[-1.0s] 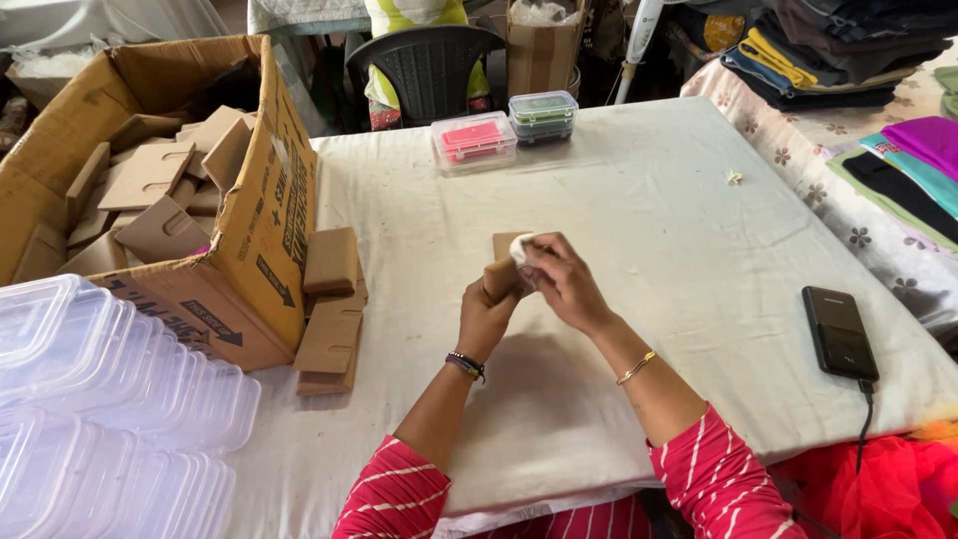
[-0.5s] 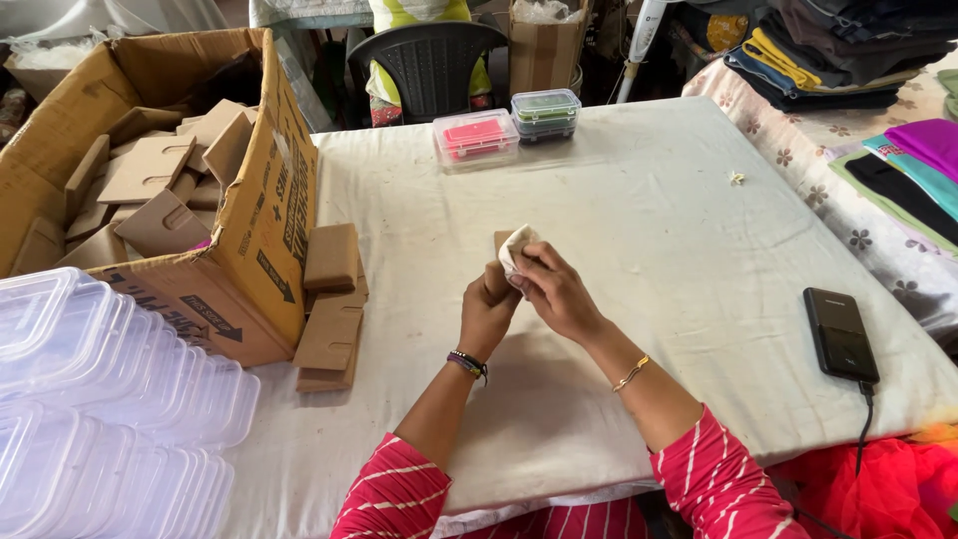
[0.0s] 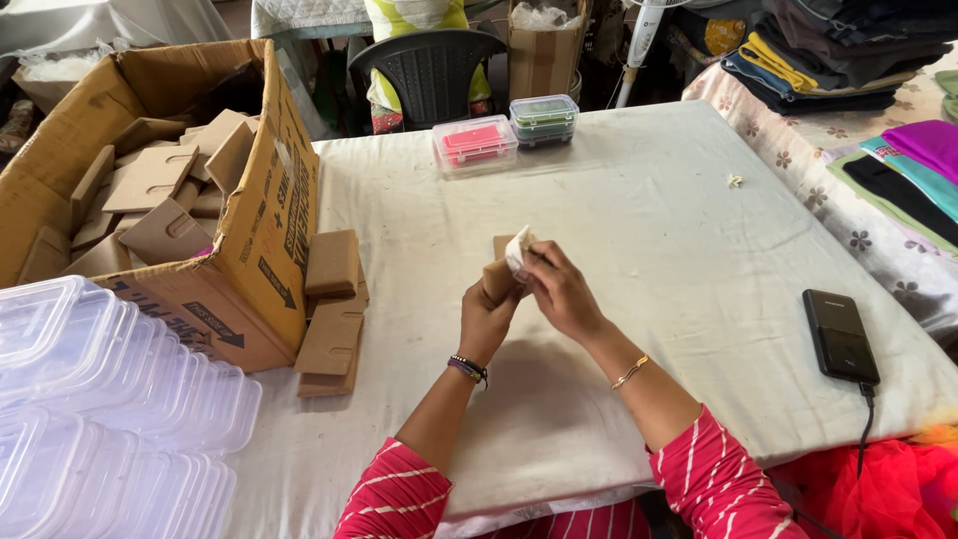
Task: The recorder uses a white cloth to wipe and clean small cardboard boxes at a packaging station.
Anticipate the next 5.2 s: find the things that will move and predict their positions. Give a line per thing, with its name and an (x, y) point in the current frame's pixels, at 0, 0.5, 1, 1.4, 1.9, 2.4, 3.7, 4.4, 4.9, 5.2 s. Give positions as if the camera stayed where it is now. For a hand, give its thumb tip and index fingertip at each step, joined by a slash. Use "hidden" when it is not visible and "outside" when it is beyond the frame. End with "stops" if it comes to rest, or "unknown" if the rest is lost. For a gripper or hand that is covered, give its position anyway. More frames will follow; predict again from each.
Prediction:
small brown cardboard box: (503, 279) (501, 274) (500, 278) (507, 277) (513, 274) (520, 271) (511, 297) (513, 291) (517, 290) (508, 296)
white wiping cloth: (518, 250) (529, 243) (524, 245) (531, 241) (539, 241) (549, 236) (520, 270) (525, 261) (534, 258) (506, 276)
left hand: (517, 287)/(519, 276) (513, 282)/(516, 274) (485, 268)/(512, 273) (483, 268)/(517, 276) (499, 275)/(518, 278) (514, 278)/(524, 273) (525, 306)/(521, 303) (521, 307)/(520, 296) (524, 306)/(523, 291) (521, 307)/(515, 300)
right hand: (522, 274)/(517, 257) (527, 269)/(522, 250) (525, 270)/(520, 250) (527, 266)/(523, 251) (536, 261)/(532, 243) (542, 254)/(539, 239) (526, 291)/(519, 272) (529, 286)/(521, 265) (538, 279)/(532, 261) (511, 302)/(502, 281)

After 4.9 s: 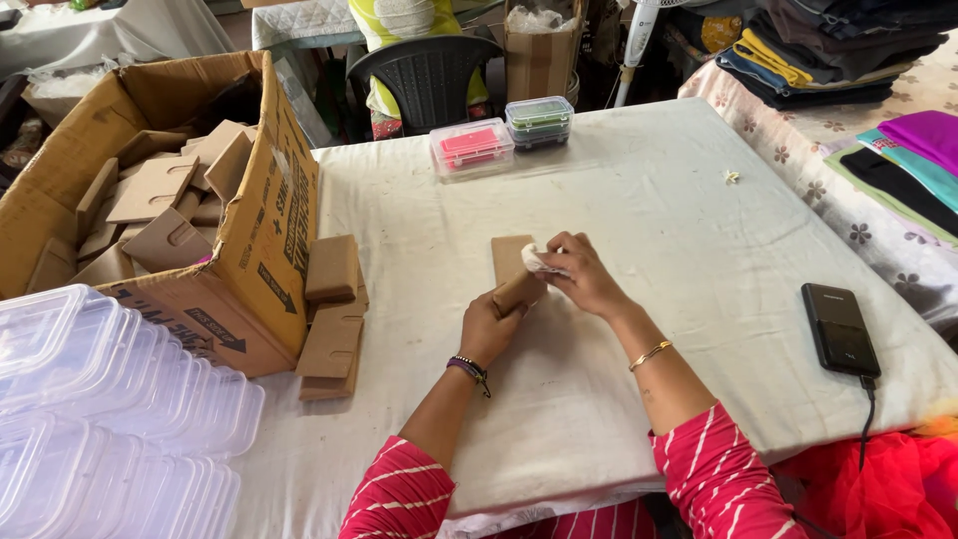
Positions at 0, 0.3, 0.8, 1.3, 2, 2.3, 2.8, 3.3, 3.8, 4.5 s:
small brown cardboard box: (516, 292) (508, 298) (508, 299) (507, 300) (513, 297) (509, 301) (509, 299) (511, 297) (511, 286) (494, 266)
white wiping cloth: (533, 259) (505, 278) (511, 272) (510, 270) (528, 255) (513, 269) (517, 265) (522, 262) (522, 255) (487, 275)
left hand: (524, 307)/(522, 292) (521, 309)/(516, 302) (522, 309)/(520, 304) (521, 311)/(520, 304) (522, 310)/(520, 299) (524, 310)/(522, 303) (523, 312)/(520, 308) (522, 310)/(519, 306) (512, 289)/(519, 293) (460, 270)/(487, 247)
right hand: (537, 280)/(530, 262) (511, 303)/(501, 282) (516, 296)/(510, 277) (517, 295)/(514, 279) (533, 278)/(526, 261) (523, 294)/(514, 278) (522, 293)/(515, 276) (525, 288)/(518, 273) (525, 280)/(518, 261) (504, 298)/(493, 281)

